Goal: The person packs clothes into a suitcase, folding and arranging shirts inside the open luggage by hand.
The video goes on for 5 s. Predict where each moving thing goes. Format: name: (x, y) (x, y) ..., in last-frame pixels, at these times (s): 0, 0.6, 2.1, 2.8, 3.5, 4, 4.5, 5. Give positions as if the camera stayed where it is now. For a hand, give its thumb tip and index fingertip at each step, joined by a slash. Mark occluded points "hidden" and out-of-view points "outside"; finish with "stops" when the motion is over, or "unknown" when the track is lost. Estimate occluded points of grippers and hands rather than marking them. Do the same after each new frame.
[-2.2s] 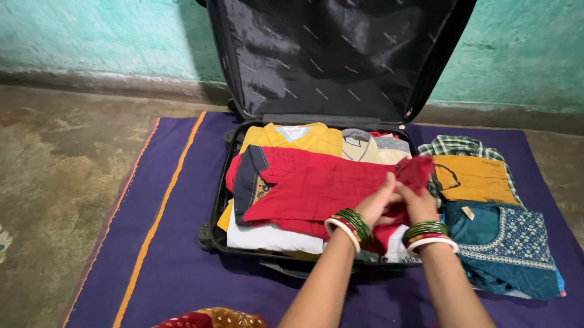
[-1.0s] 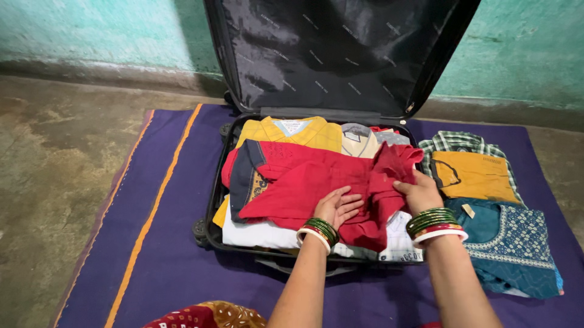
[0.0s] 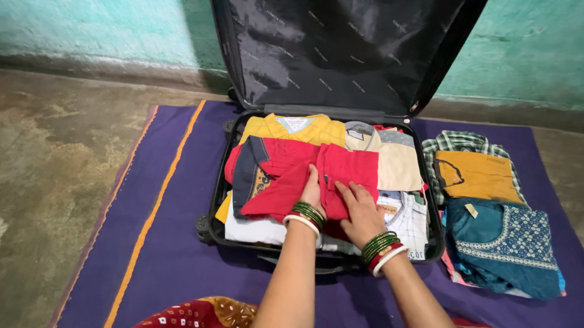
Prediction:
red collared shirt with navy trim: (307, 180) (308, 182) (308, 181) (340, 185) (361, 190) (344, 184) (345, 183) (341, 187)
left hand: (310, 162)/(339, 167) (329, 161)/(319, 158) (325, 179)/(329, 171) (366, 170)/(365, 165) (363, 190)/(367, 187) (336, 173)/(334, 183) (360, 167)/(362, 175) (324, 160)/(345, 165)
right hand: (345, 223)/(339, 182) (326, 242)/(324, 200) (354, 204)/(356, 171) (410, 193)/(402, 160) (412, 192)/(403, 162) (348, 200)/(344, 166) (369, 186)/(366, 154) (333, 211)/(330, 162)

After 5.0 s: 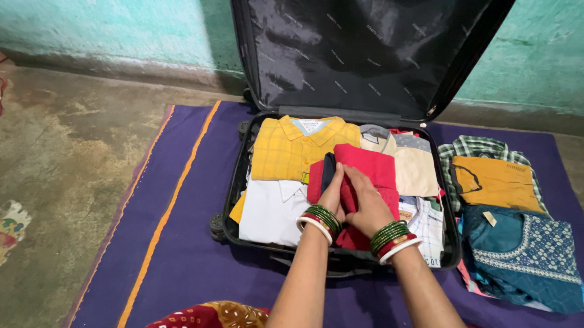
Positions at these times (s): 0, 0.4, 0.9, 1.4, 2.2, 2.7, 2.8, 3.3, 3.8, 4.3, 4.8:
red collared shirt with navy trim: (356, 191) (357, 193) (357, 196) (357, 198) (356, 201) (360, 196) (359, 194) (360, 193) (378, 182) (387, 187) (396, 211)
left hand: (339, 164)/(360, 169) (347, 178)/(354, 179) (357, 191)/(340, 182) (349, 186)/(326, 176) (332, 206)/(316, 190) (339, 211)/(306, 197) (339, 210)/(304, 197) (341, 199)/(331, 199) (371, 185)/(366, 179) (315, 175)/(327, 169) (351, 191)/(353, 184)
right hand: (348, 215)/(345, 166) (346, 218)/(346, 168) (375, 212)/(375, 180) (377, 257)/(376, 203) (392, 262)/(377, 244) (375, 230)/(372, 203) (368, 235)/(364, 203) (344, 252)/(351, 202) (395, 204)/(397, 188) (427, 182)/(424, 166) (437, 192)/(429, 185)

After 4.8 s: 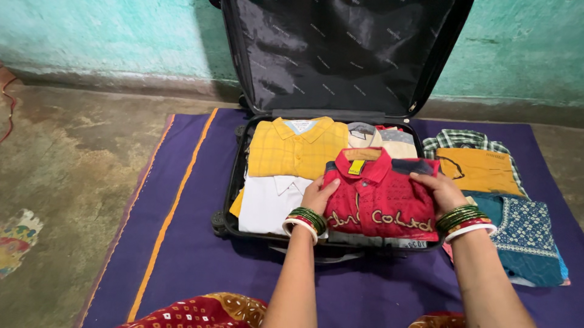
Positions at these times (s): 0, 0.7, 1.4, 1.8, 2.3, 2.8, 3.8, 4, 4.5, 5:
red collared shirt with navy trim: (380, 196) (360, 199) (359, 198) (358, 200) (354, 198) (359, 198) (365, 192) (370, 188) stops
left hand: (338, 180)/(340, 175) (321, 183)/(315, 179) (321, 183)/(314, 181) (321, 180)/(314, 179) (325, 183)/(328, 187) (332, 185)/(330, 180) (335, 180)/(335, 171) (339, 178)/(335, 168) (351, 175)/(344, 157) (369, 181)/(363, 162)
right hand: (413, 175)/(407, 170) (400, 195)/(402, 170) (398, 190)/(392, 170) (392, 198)/(395, 177) (380, 205)/(388, 182) (385, 200)/(403, 183) (396, 188)/(399, 185) (401, 183)/(407, 177) (380, 177)/(397, 155) (373, 183)/(380, 160)

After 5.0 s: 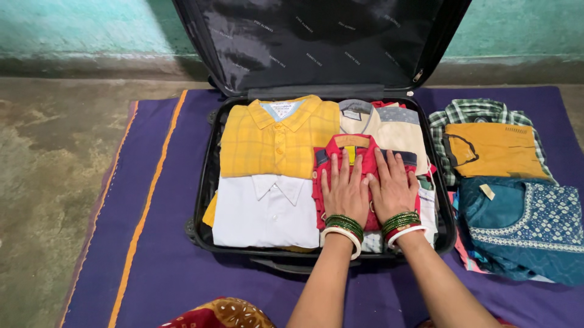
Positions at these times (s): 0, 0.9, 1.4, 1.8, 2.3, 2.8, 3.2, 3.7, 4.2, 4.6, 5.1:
left hand: (366, 178)/(357, 154) (326, 155)/(310, 151) (328, 144)/(317, 133) (336, 157)/(323, 145) (332, 158)/(317, 155) (329, 149)/(317, 142) (328, 163)/(317, 166) (326, 181)/(321, 175) (318, 180)/(312, 175) (320, 184)/(311, 190) (369, 177)/(343, 153)
right hand: (370, 179)/(378, 150) (399, 167)/(414, 153) (416, 154)/(423, 148) (406, 162)/(409, 149) (416, 168)/(415, 154) (412, 162)/(422, 150) (416, 165)/(423, 164) (405, 192)/(410, 175) (403, 192)/(412, 174) (411, 193)/(423, 179) (408, 176)/(424, 160)

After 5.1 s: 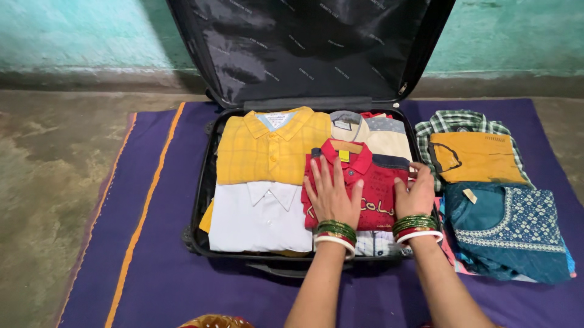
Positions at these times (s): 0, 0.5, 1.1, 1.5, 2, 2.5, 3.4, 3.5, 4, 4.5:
left hand: (360, 181)/(335, 158) (358, 185)/(333, 161) (357, 188)/(334, 161) (359, 189)/(335, 164) (322, 191)/(309, 183) (323, 194)/(315, 198) (315, 196)/(308, 201) (315, 198)/(306, 202) (317, 204)/(312, 208) (316, 205)/(308, 208)
right hand: (397, 180)/(411, 165) (403, 163)/(410, 150) (357, 176)/(363, 155) (366, 179)/(375, 158) (373, 193)/(381, 169) (405, 211)/(416, 195) (398, 214)/(414, 208) (398, 210)/(415, 207) (396, 204)/(395, 205) (389, 212)/(395, 202)

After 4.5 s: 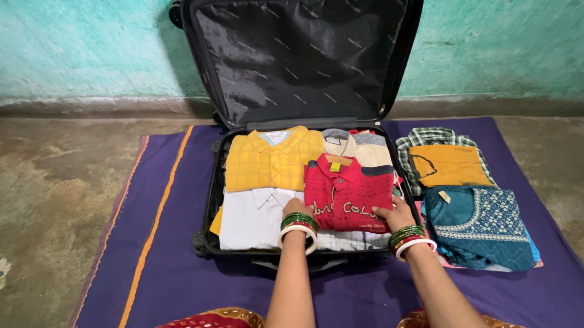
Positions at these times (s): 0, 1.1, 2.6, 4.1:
red collared shirt with navy trim: (349, 195) (356, 197) (528, 129) (464, 148)
left hand: (312, 205)/(305, 208) (320, 197)/(322, 195) (487, 132)/(490, 112) (442, 152)/(432, 128)
right hand: (374, 209)/(379, 200) (386, 209)/(384, 178) outside/(570, 90) (502, 156)/(487, 127)

